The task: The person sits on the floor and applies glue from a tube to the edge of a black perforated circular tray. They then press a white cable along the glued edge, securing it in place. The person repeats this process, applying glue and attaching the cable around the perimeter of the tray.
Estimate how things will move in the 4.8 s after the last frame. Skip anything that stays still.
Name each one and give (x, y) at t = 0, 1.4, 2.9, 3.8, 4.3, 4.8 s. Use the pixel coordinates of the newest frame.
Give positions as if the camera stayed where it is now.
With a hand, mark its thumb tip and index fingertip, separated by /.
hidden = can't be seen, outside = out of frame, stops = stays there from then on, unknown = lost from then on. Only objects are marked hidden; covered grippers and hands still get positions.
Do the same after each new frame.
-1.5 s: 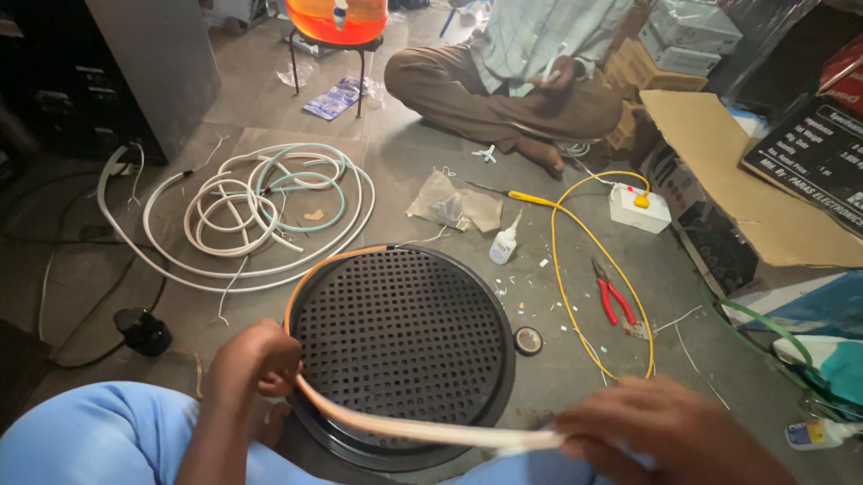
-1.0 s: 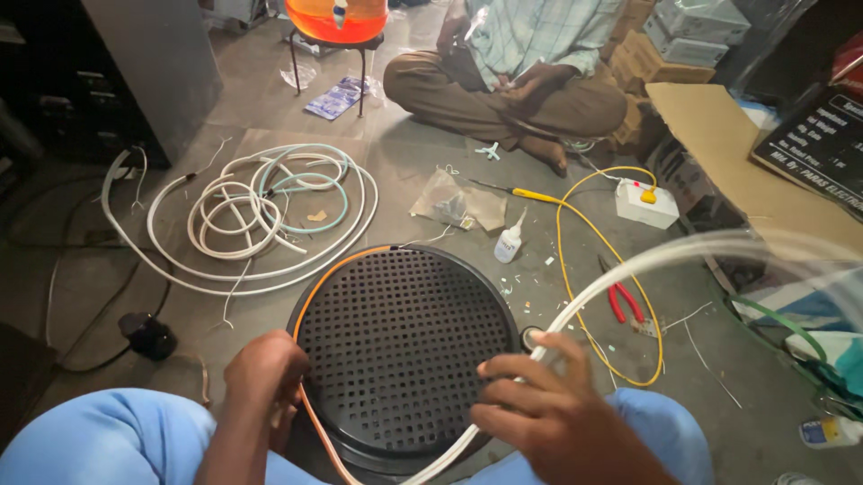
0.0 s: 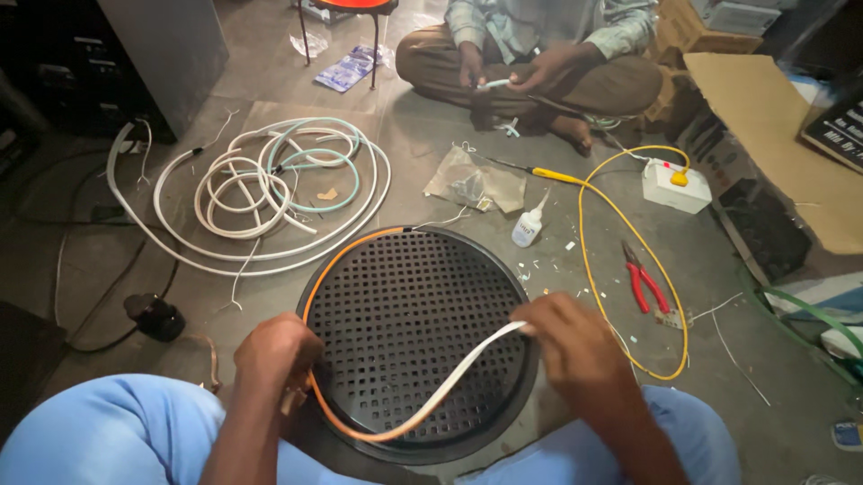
orange and white flexible cable: (371, 438) (372, 425) (397, 461) (398, 456) (397, 474) (388, 432)
left hand: (302, 368)/(300, 381) (307, 371)/(299, 383) (314, 376)/(300, 387) (314, 379)/(296, 389) (318, 381)/(299, 390) (319, 384)/(298, 393)
right hand: (537, 343)/(517, 319) (513, 318)/(518, 307) (493, 356)/(490, 343) (486, 311)/(494, 302) (505, 316)/(517, 326) (524, 302)/(540, 295)

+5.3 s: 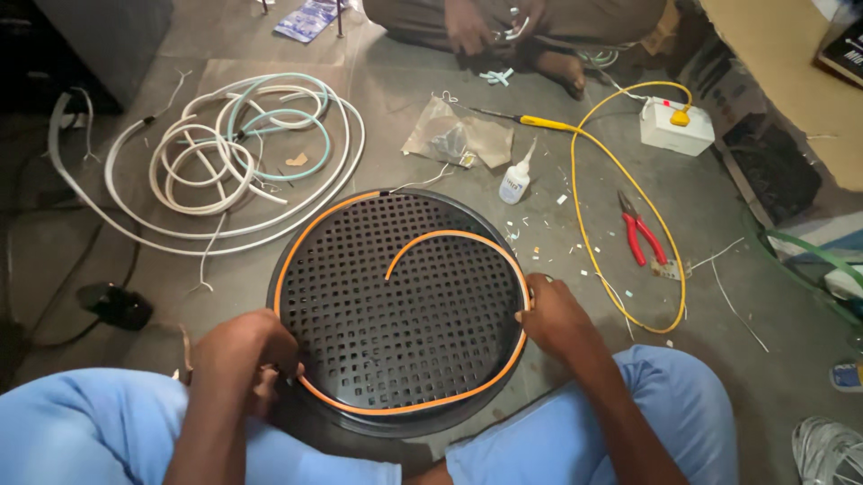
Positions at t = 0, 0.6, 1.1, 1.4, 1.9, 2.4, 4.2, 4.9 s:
orange and white flexible cable: (378, 411) (386, 423) (365, 423) (372, 427) (359, 426) (337, 407) (262, 328) (272, 311)
left hand: (297, 373)/(273, 383) (298, 377)/(270, 391) (284, 370)/(262, 384) (241, 314)/(237, 307) (256, 284)/(256, 280) (258, 284)/(251, 275) (273, 245)/(278, 243) (296, 243)/(292, 241)
right hand: (518, 314)/(527, 290) (453, 396)/(451, 380) (423, 449)/(403, 437) (429, 457)/(395, 428) (400, 437)/(389, 428) (400, 402)/(415, 403) unknown

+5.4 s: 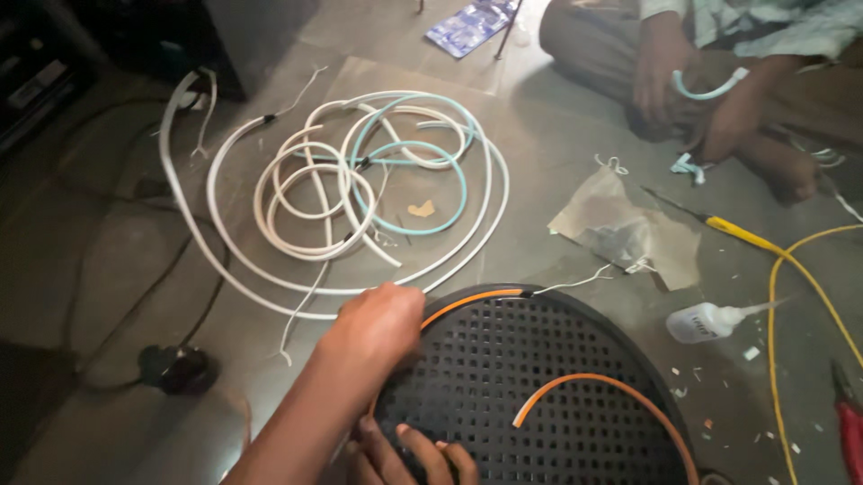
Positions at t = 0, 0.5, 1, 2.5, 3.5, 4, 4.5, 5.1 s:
orange and white flexible cable: (372, 408) (454, 296) (462, 299) (367, 397) (369, 429) (362, 441) (361, 445) (358, 437)
small white glue bottle: (703, 322) (703, 322) (703, 322) (703, 322) (627, 292) (552, 289) (540, 281) (594, 304)
left hand: (400, 341)/(402, 327) (426, 301)/(435, 290) (429, 302)/(443, 291) (405, 316)/(452, 289) (414, 320)/(459, 290) (415, 321)/(451, 291) stops
right hand: (360, 442)/(362, 440) (359, 433)/(362, 431) (365, 420)/(373, 417) (689, 348)/(770, 340) (609, 309)/(632, 274) (572, 304)/(547, 269) (562, 300)/(529, 263) (593, 325)/(594, 283)

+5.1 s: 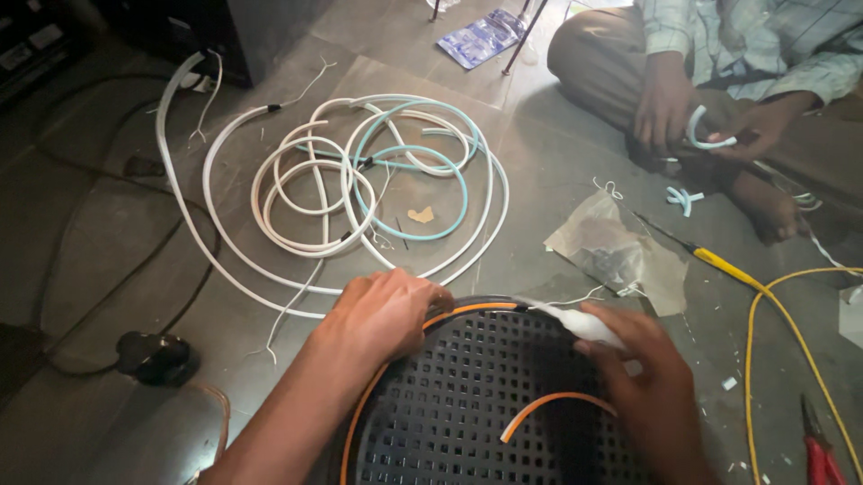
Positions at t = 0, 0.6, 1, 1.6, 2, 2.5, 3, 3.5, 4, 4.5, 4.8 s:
orange and white flexible cable: (347, 447) (348, 450) (349, 468) outside outside outside outside outside stops
small white glue bottle: (591, 329) (642, 357) (648, 356) (635, 367) (603, 387) (564, 401) (489, 392) (473, 383) (469, 384) (536, 399) (678, 424)
left hand: (408, 334)/(448, 306) (411, 332)/(450, 305) (404, 344)/(453, 304) (358, 405)/(429, 331) (349, 421)/(414, 335) (368, 411)/(413, 335) (358, 421)/(409, 336) (344, 427)/(410, 337) (346, 429)/(411, 337) (352, 423)/(411, 336) (367, 414)/(413, 338)
right hand: (588, 349)/(592, 308) (630, 375)/(643, 338) (632, 372)/(642, 337) (621, 387)/(626, 344) (588, 405)/(592, 357) (552, 421)/(556, 372) (494, 409)/(487, 367) (487, 399)/(457, 368) (488, 403)/(452, 366) (535, 415)/(537, 376) (672, 429)/(684, 394)

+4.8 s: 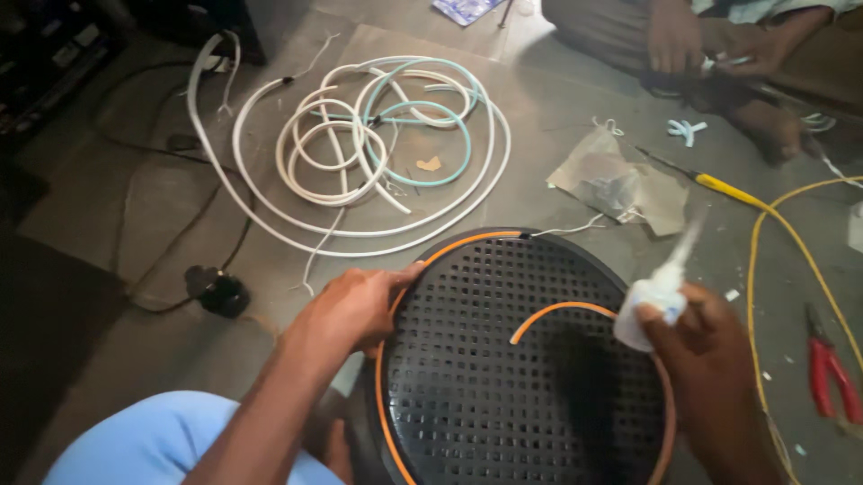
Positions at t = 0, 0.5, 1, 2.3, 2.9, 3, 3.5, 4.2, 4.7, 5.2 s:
orange and white flexible cable: (402, 469) (380, 439) (391, 452) (379, 438) (394, 467) (394, 467) (403, 481) outside outside outside
small white glue bottle: (650, 307) (702, 294) (677, 287) (669, 279) stops
black perforated round tray: (519, 364) (519, 364) (519, 364) (519, 364) (519, 364) (519, 364) (519, 364) (503, 380) (509, 369) (529, 393)
left hand: (388, 325)/(423, 265) (392, 336)/(415, 264) (413, 342)/(426, 266) (378, 317)/(418, 265) (380, 315)/(415, 264) (377, 317)/(415, 263) (332, 320)/(333, 301) (422, 372)/(373, 356) (426, 356)/(373, 336) (421, 367)/(389, 349)
right hand: (646, 312)/(659, 286) (691, 295)/(720, 284) (661, 293)/(691, 288) (386, 474)/(377, 452) outside/(407, 478) outside/(408, 482) outside/(409, 477) (614, 416)/(639, 438) (616, 411)/(645, 437) outside/(573, 472)

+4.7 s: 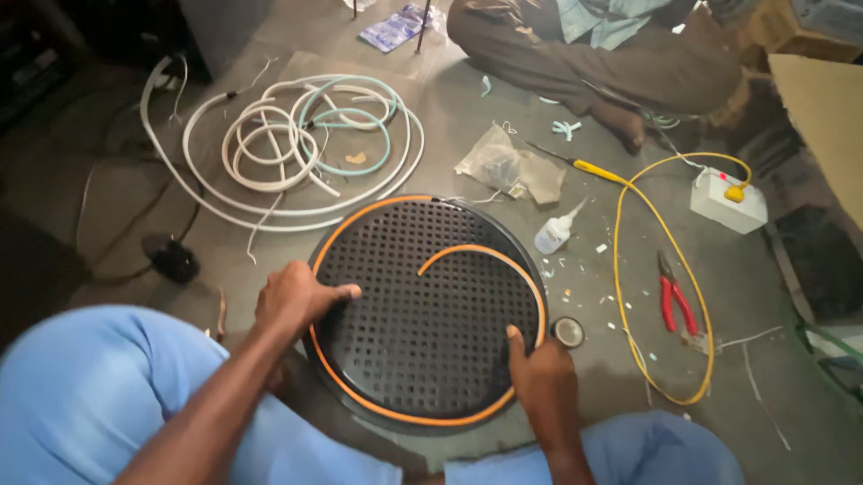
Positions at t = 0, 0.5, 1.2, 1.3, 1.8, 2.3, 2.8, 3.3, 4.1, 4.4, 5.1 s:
orange and white flexible cable: (411, 419) (424, 416) (351, 390) (350, 395) (319, 356) (317, 359) (315, 360) (374, 418) (406, 417) (415, 418) (406, 424)
small white glue bottle: (554, 233) (554, 233) (554, 233) (554, 233) (554, 233) (554, 233) (554, 233) (554, 233) (546, 212) (446, 278) (388, 318)
left hand: (352, 294)/(310, 286) (343, 290)/(319, 283) (313, 273)/(286, 280) (301, 273)/(276, 279) (300, 291)/(285, 293) (303, 303)/(299, 299) (303, 306)/(299, 300) (300, 309)/(293, 304) (297, 331)/(289, 325) (299, 335)/(290, 330) (303, 337)/(292, 332)
right hand: (510, 333)/(538, 355) (454, 366)/(460, 355) (373, 411)/(361, 402) (370, 411)/(360, 401) (326, 378)/(318, 358) (330, 383)/(323, 364) (332, 387)/(321, 367) (401, 316)/(402, 300) (546, 220)/(550, 209) (444, 295)/(449, 268) (403, 333)/(373, 306)

